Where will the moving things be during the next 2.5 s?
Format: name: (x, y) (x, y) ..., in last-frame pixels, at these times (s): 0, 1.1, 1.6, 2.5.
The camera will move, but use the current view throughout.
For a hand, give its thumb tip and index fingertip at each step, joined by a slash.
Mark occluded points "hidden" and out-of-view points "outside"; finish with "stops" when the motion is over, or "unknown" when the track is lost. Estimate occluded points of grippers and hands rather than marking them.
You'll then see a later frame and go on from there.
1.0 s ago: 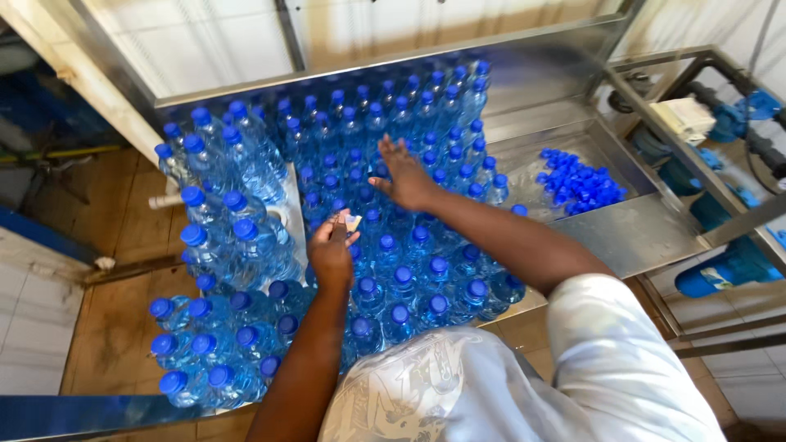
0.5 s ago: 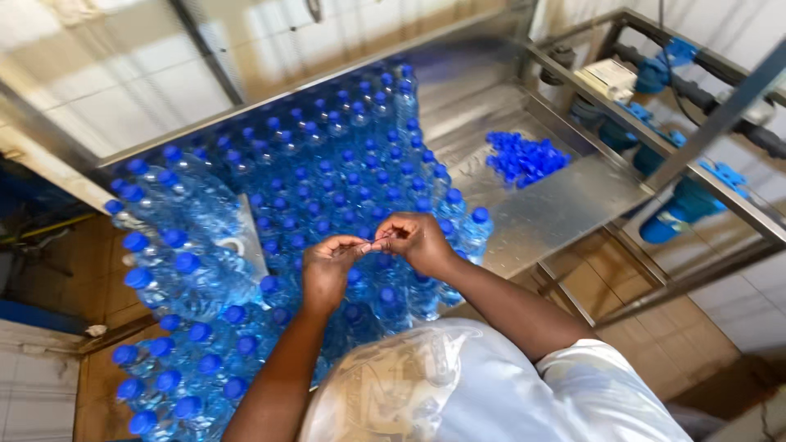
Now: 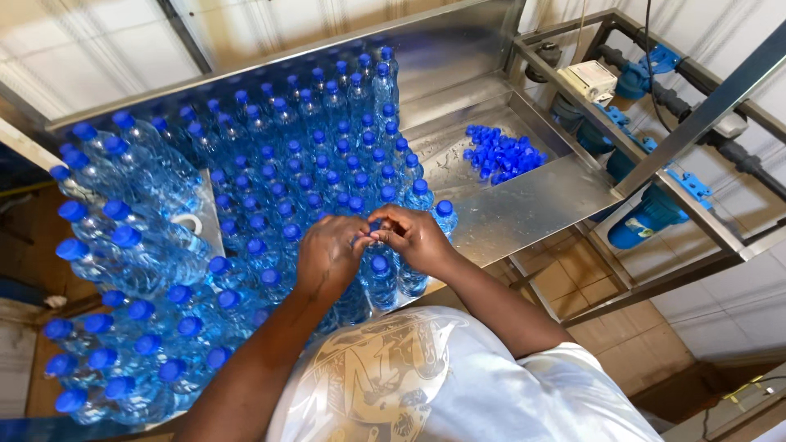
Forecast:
left hand: (373, 247)/(369, 240) (264, 144)/(261, 147) (269, 148)/(254, 155) (262, 136)/(281, 142)
right hand: (372, 240)/(371, 230) (493, 197)/(496, 207) (489, 207)/(494, 217) (480, 209)/(484, 218)

